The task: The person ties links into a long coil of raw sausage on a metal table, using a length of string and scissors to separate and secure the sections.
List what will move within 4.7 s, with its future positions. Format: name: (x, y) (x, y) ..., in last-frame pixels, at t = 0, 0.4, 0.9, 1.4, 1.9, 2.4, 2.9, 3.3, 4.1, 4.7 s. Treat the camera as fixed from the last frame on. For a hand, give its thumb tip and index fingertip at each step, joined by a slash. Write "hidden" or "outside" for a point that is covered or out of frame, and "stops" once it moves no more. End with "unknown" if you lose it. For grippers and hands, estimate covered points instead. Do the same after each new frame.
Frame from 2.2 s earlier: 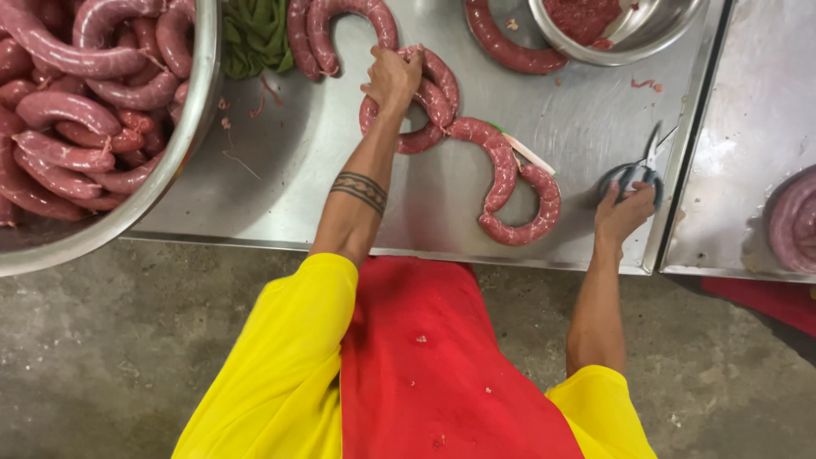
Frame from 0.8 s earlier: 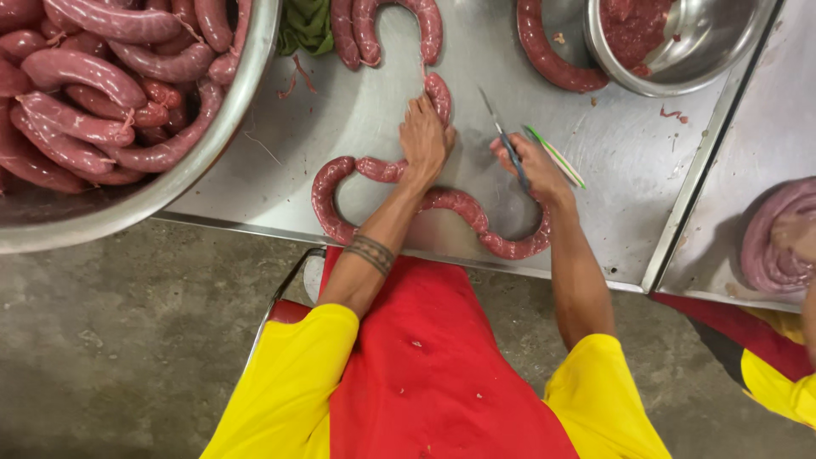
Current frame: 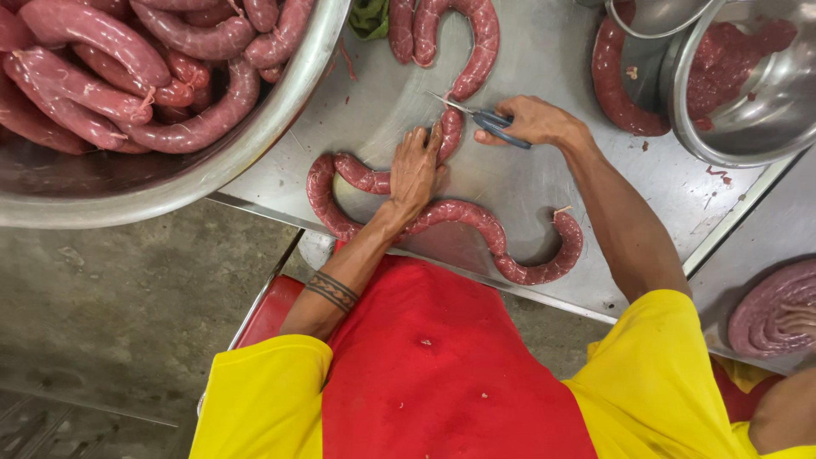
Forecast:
blue-handled scissors: (482, 119) (543, 217) (471, 313) (425, 315) (436, 319) (672, 276) (680, 315) stops
pair of sausage links: (436, 23) (436, 23) (436, 23) (436, 23) (436, 23) (436, 23) (480, 71) (554, 251) outside outside
pair of sausage links: (347, 168) (343, 163) (336, 178) (334, 171) (333, 182) (359, 172) (382, 152) (486, 259) (333, 332) outside
pair of sausage links: (497, 249) (497, 249) (497, 249) (497, 249) (497, 249) (497, 249) (503, 260) (555, 271) (377, 281) outside
left hand: (440, 170)/(437, 123) (409, 155)/(377, 110) (401, 245)/(402, 220) (387, 256)/(391, 232) (379, 263)/(384, 239) (370, 185)/(361, 133) (452, 130)/(430, 95) (497, 263)/(510, 198) (342, 286)/(347, 249) outside
right hand: (478, 140)/(511, 136) (512, 231)/(519, 230) (457, 296)/(455, 294) (435, 278)/(421, 289) (444, 287)/(424, 284) (646, 261)/(673, 276) (542, 258)/(564, 243) (551, 286)/(564, 246) (507, 211)/(499, 206) (497, 230)/(492, 234)

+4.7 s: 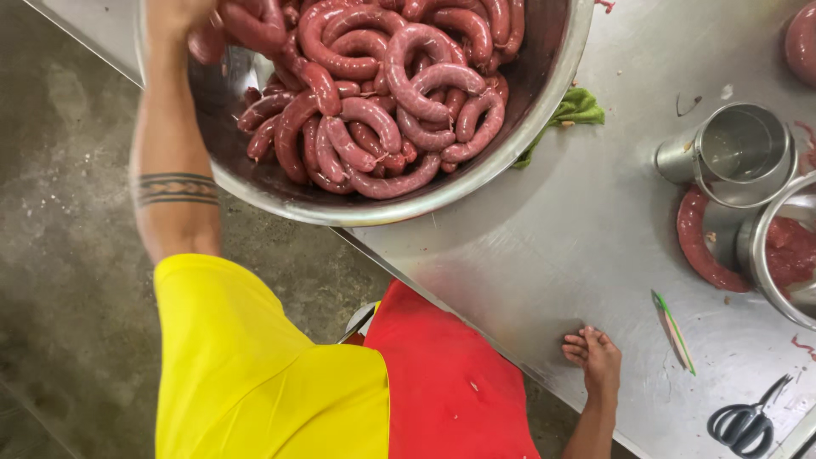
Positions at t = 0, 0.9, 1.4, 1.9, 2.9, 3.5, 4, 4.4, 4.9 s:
long spiral coil of sausage: outside outside outside outside outside outside (805, 321) (655, 275) (645, 283)
steel cup with wire handle: (732, 153) (760, 189) (757, 232) outside stops
left hand: (225, 22)/(222, 22) (697, 160)/(697, 159) (691, 183)/(678, 169) unknown
right hand: (589, 326)/(582, 331) (546, 343)/(540, 340) (669, 440)/(665, 431) unknown

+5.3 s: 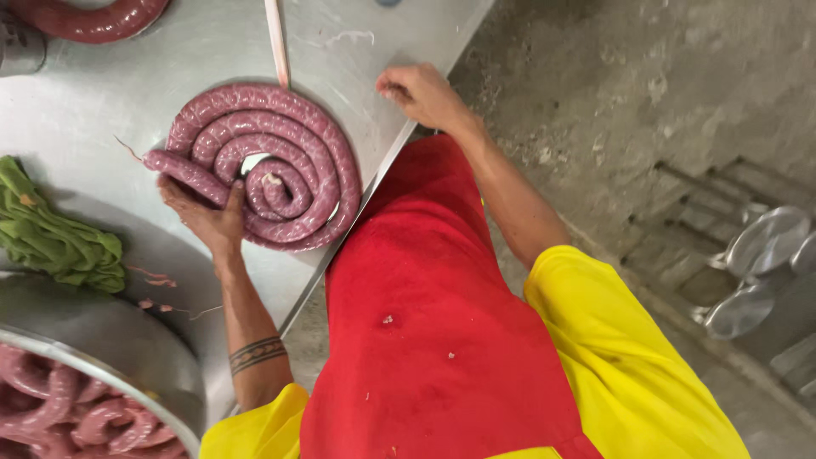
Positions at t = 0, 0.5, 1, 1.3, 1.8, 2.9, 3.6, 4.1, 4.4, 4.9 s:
green netting needle wound with string: (277, 41) (325, 97) (403, 61) (391, 55) outside outside outside outside outside (408, 51)
long spiral coil of sausage: (265, 168) (291, 185) (321, 167) (330, 108) (319, 79) (329, 87) (317, 90) (332, 81) (339, 69) (332, 84)
left hand: (240, 182)/(160, 174) (247, 265)/(238, 254) (317, 198)/(257, 199) (344, 115)/(285, 96) (366, 122)/(344, 95) (353, 169)/(332, 163) (374, 177)/(386, 165) (337, 172)/(348, 172) (311, 190)/(322, 192) (355, 174)/(362, 166)
right hand: (384, 93)/(378, 85) (339, 77)/(315, 77) (424, 77)/(426, 61) (413, 78)/(417, 61) outside outside (393, 163)/(397, 175) (375, 165)/(378, 163) outside (414, 36)/(399, 17)

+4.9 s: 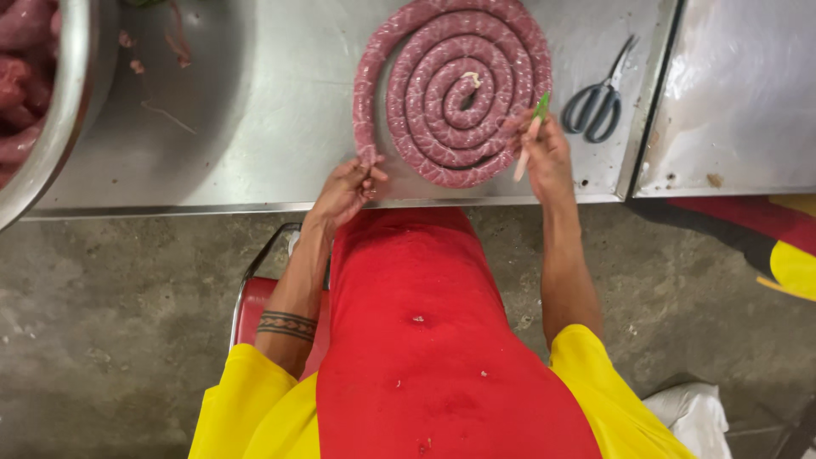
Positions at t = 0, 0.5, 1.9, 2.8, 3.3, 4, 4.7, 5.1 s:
green netting needle wound with string: (530, 135) (422, 186) (394, 99) (479, 219) (304, 145) (508, 184) (369, 134) (516, 167)
left hand: (361, 162)/(373, 163) (365, 163)/(375, 171) (361, 163)/(373, 170) (362, 149)/(371, 158) (319, 152)/(316, 143) (330, 146)/(330, 150) (335, 136)/(350, 142) (328, 141)/(329, 149)
right hand: (523, 131)/(527, 111) (431, 189)/(430, 182) (380, 125)/(387, 117) (481, 205)/(470, 195) (316, 155)/(304, 139) (521, 145)/(508, 139) (375, 126)/(370, 128) (512, 154)/(506, 138)

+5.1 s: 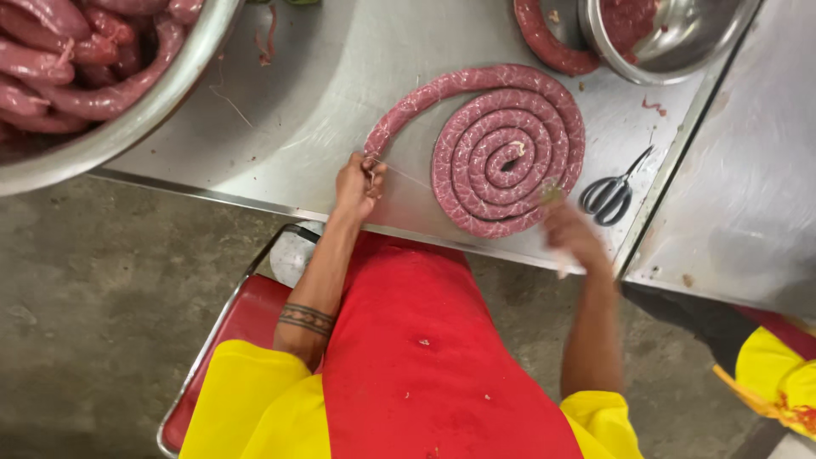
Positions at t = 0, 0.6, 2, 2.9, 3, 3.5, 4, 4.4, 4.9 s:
green netting needle wound with string: (557, 229) (419, 168) (508, 235) (585, 131) (475, 218) (534, 184) (554, 210) (518, 169) (518, 169)
long spiral coil of sausage: (505, 153) (510, 154) (501, 144) (510, 146) (511, 144) (533, 147) (522, 154) (512, 147) (501, 145)
left hand: (378, 158)/(375, 165) (373, 157)/(380, 166) (377, 176)/(379, 184) (394, 187)/(393, 198) (399, 180)/(397, 195) (411, 145)/(415, 159) (479, 154)/(488, 139) (426, 146)/(410, 128) (406, 185)/(397, 175)
right hand: (546, 216)/(544, 201) (409, 168)/(402, 164) (502, 207)/(498, 203) (639, 109)/(626, 111) (616, 131)/(605, 130) (562, 162)/(554, 162) (617, 192)/(607, 189) (581, 163)/(587, 157) (591, 200)/(614, 208)

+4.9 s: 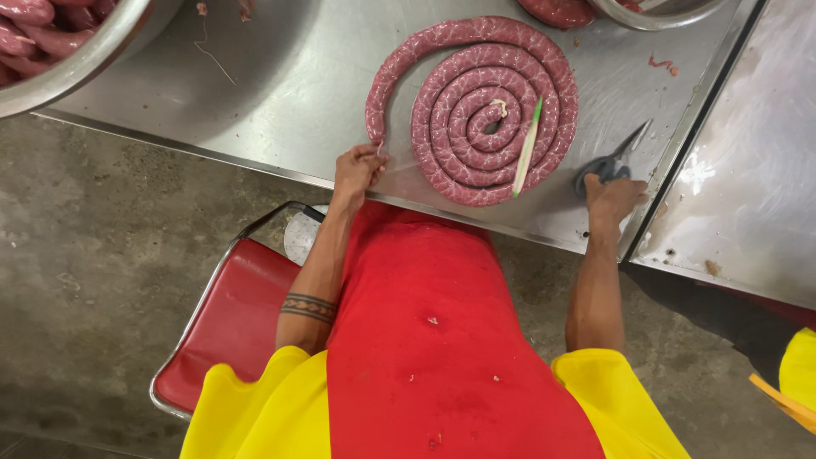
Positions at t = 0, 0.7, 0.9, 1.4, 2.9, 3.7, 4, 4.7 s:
blue-handled scissors: (612, 163) (391, 188) (395, 175) (618, 104) (644, 109) stops
green netting needle wound with string: (528, 145) (528, 145) (528, 145) (528, 145) (634, 255) (530, 132) (510, 254) (674, 240)
long spiral coil of sausage: (487, 112) (481, 114) (479, 106) (479, 106) (482, 99) (484, 129) (483, 127) (494, 141)
small scrap of sausage casing: hidden (337, 163) (315, 175) (167, 9) outside stops
left hand: (379, 154)/(372, 144) (356, 171)/(360, 169) (344, 175)/(347, 177) (237, 33)/(228, 6) (423, 102)/(427, 114) (407, 150)/(421, 165) (393, 134)/(399, 135) (416, 137)/(432, 149)
right hand: (591, 175)/(617, 184) (403, 191)/(406, 215) (404, 179)/(412, 191) (600, 122)/(634, 121) (645, 235)/(641, 225) (544, 86)/(535, 84) (507, 240)/(504, 232) (683, 215)/(693, 213)

